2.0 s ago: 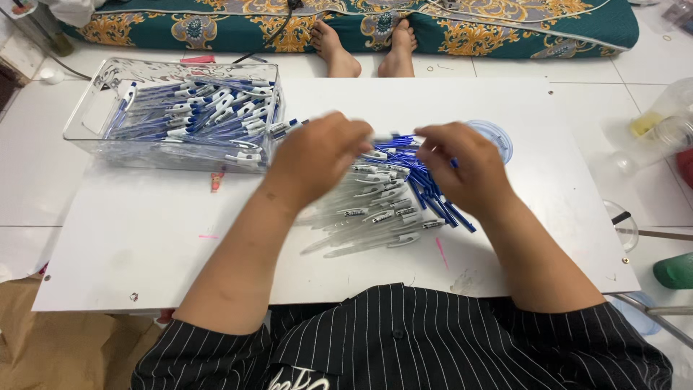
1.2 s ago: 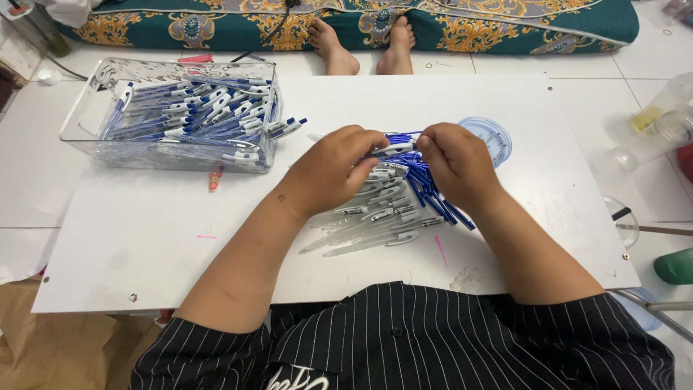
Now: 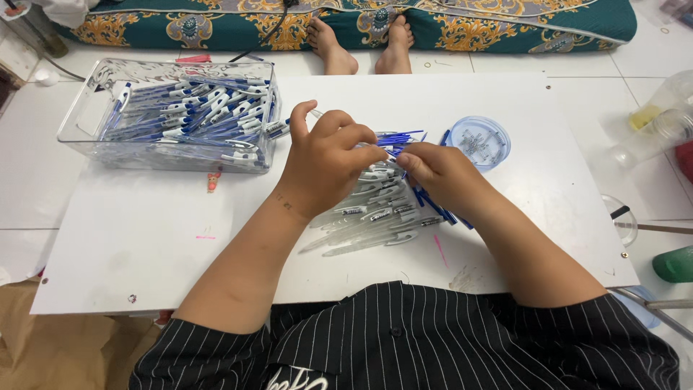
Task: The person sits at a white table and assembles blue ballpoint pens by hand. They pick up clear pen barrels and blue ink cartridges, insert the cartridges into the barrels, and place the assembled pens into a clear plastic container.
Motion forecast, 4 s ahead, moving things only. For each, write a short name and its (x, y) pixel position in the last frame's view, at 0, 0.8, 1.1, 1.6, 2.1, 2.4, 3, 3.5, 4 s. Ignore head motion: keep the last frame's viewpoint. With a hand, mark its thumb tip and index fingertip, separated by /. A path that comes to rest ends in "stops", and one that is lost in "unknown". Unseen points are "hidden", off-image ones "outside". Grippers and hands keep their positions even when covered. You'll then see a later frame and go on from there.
clear pen with white clip: (379, 152) (381, 136) (355, 122) (385, 143) (376, 170) hidden hidden hidden hidden
empty clear pen barrel: hidden hidden hidden hidden hidden hidden (314, 167) (270, 175) (270, 175)
left hand: (366, 150)/(380, 157) (385, 156)/(381, 133) (346, 133)/(345, 131) (380, 151)/(376, 156) (375, 175)/(377, 165) (364, 144)/(346, 132) (267, 96)/(257, 134) (261, 88)/(237, 143) (328, 112)/(284, 63)
right hand: (403, 152)/(399, 155) (402, 155)/(398, 153) (415, 138)/(414, 137) (391, 157)/(389, 150) (483, 126)/(480, 113) (467, 131)/(470, 136) (461, 133)/(471, 138) (492, 106)/(517, 101) (450, 114)/(460, 91)

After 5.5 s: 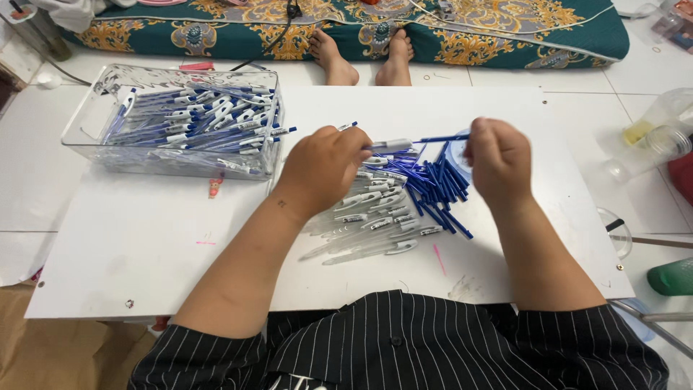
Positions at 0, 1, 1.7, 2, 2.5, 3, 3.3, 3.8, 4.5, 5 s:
clear pen with white clip: (381, 145) (394, 163) (363, 134) (379, 148) (386, 156) (370, 177) hidden hidden hidden hidden
clear pen with white clip: (346, 127) (346, 127) (346, 127) (346, 127) (346, 127) (346, 127) (346, 127) (346, 127) (346, 127) (370, 134)
empty clear pen barrel: (272, 182) (272, 182) (272, 182) (272, 182) (272, 182) (275, 180) (276, 178) (279, 176) (325, 201) (360, 116)
thin blue ink cartridge: hidden hidden (424, 154) (407, 159) hidden hidden hidden hidden hidden hidden
left hand: (367, 149)/(363, 149) (376, 158)/(384, 160) (348, 135)/(353, 129) (361, 144)/(365, 146) (374, 153)/(383, 157) (358, 184)/(365, 173) (331, 156)/(339, 144) (279, 199)/(266, 203) (323, 205)/(317, 199) (335, 130)/(334, 135)
right hand: (483, 122)/(468, 157) (416, 153)/(404, 166) (444, 164)/(443, 154) (413, 163)/(409, 150) (405, 158)/(391, 166) (469, 144)/(468, 136) (476, 153)/(471, 140) (472, 143)/(479, 145) (460, 152)/(460, 141) (458, 151)/(456, 138)

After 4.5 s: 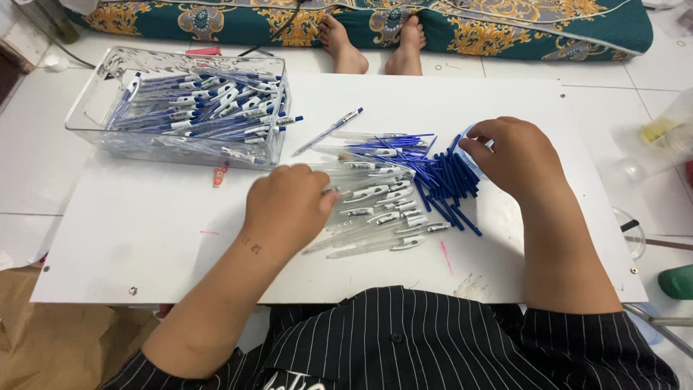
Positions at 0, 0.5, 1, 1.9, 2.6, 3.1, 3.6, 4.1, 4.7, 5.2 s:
clear pen with white clip: (328, 131) (364, 132) (399, 134) (384, 153) (380, 165) (369, 160) (378, 154) (379, 160) (373, 145) (392, 162)
empty clear pen barrel: (329, 193) (368, 105) (375, 125) stops
thin blue ink cartridge: hidden hidden hidden hidden hidden (410, 168) (432, 164) (474, 130) (459, 127) hidden
left hand: (327, 197)/(321, 191) (342, 120)/(340, 125) (369, 142)/(381, 135) (375, 148)/(385, 144) (369, 151)/(387, 152) (353, 134)/(381, 142) (363, 145)/(380, 142) (366, 159)/(373, 157) (372, 148)/(360, 161) (398, 163)/(397, 172)
right hand: (471, 146)/(470, 135) (469, 145)/(467, 131) (438, 144)/(433, 129) (458, 129)/(450, 157) (441, 171)/(453, 173) (420, 177)/(415, 192) (455, 173)/(457, 185) (492, 146)/(495, 155) (480, 140)/(477, 138) (406, 174)/(400, 163)

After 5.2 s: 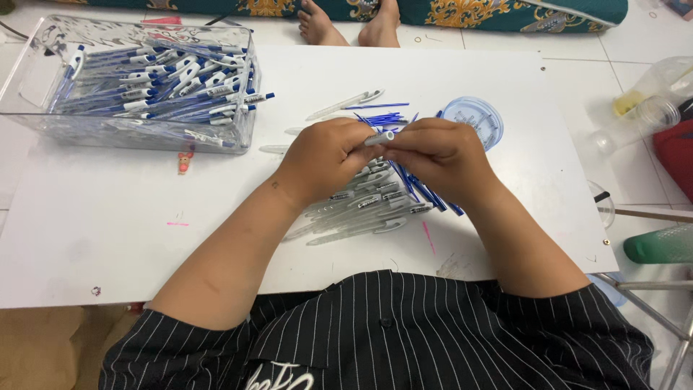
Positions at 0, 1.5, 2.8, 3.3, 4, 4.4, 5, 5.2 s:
clear pen with white clip: hidden hidden (368, 144) (370, 140) (363, 134) (369, 140) (354, 124) (353, 124)
dark blue pen plunger: hidden hidden hidden hidden hidden hidden (409, 118) (427, 125)
left hand: (380, 141)/(378, 150) (263, 98)/(265, 97) (362, 130)/(362, 132) (368, 138)/(367, 130) (354, 140)/(353, 127) (343, 134)/(357, 134) (321, 125)/(341, 122) (324, 125)/(344, 122)
right hand: (388, 152)/(381, 140) (464, 107)/(465, 102) (392, 162)/(390, 147) (393, 152)/(386, 143) (391, 135)/(389, 132) (400, 137)/(401, 145) (440, 106)/(437, 124) (454, 125)/(457, 135)

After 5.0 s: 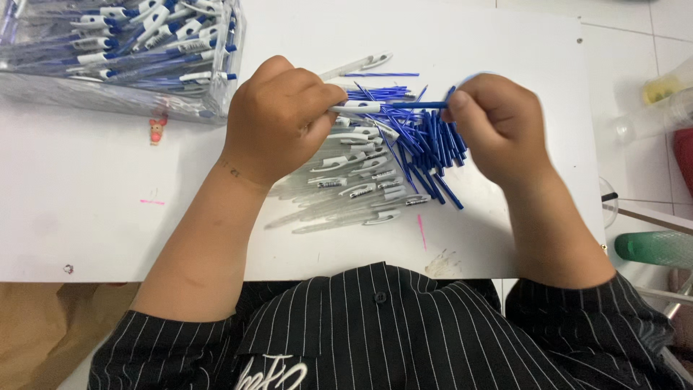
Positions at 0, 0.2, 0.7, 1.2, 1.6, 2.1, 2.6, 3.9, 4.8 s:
clear pen with white clip: (352, 107) (351, 106) (353, 108) (375, 131) (337, 93) (373, 126) (381, 144) hidden hidden
dark blue pen plunger: (418, 105) (438, 114) (470, 117) hidden hidden hidden hidden hidden hidden
thin blue ink cartridge: hidden hidden hidden (415, 143) (424, 115) hidden hidden hidden hidden
left hand: (314, 103)/(337, 104) (317, 103)/(340, 103) (327, 107)/(345, 104) (353, 117)/(368, 121) (317, 86)/(332, 88) (365, 96)/(372, 109) (380, 109)/(382, 130) (347, 101)/(327, 75) (158, 26)/outside
right hand: (457, 96)/(450, 117) (469, 118)/(470, 131) (499, 106)/(484, 130) (415, 168)/(424, 142) (457, 125)/(458, 124) (412, 135)/(422, 108) (391, 157)/(395, 141) (500, 96)/(497, 96) (506, 85)/(504, 87)

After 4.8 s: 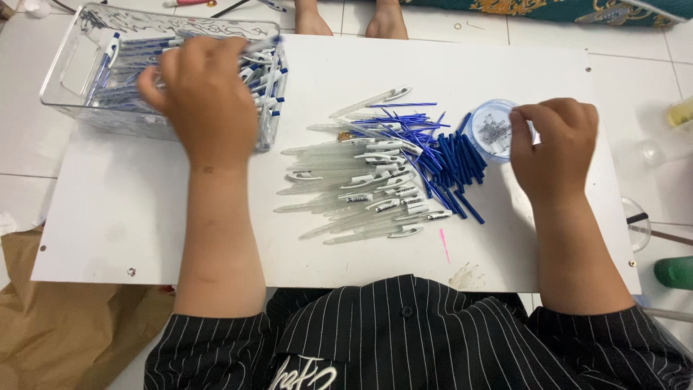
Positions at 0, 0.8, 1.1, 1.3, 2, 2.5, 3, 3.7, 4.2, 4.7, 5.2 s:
clear pen with white clip: (251, 46) (418, 159) (417, 156) (415, 158) (374, 112) (408, 144) (380, 118) (385, 152) (377, 138) (407, 170) (377, 153)
dark blue pen plunger: hidden (450, 161) (449, 158) (445, 160) (473, 133) hidden hidden hidden hidden hidden hidden
left hand: (222, 76)/(245, 45) (399, 158)/(414, 148) (386, 157)/(413, 145) (382, 159)/(410, 147) (344, 114)/(368, 108) (384, 134)/(403, 138) (348, 111)/(373, 112) (363, 139)/(377, 138) (357, 128)/(372, 129) (402, 169)/(413, 149) (370, 150)/(370, 138)
right hand: (518, 113)/(516, 116) (448, 159)/(446, 150) (456, 156)/(449, 151) (451, 157)/(445, 154) (500, 126)/(492, 140) (435, 165)/(442, 152) (459, 149)/(458, 147) (450, 147)/(449, 146) (444, 143)/(447, 130) (440, 154)/(438, 152) (510, 131)/(515, 122)

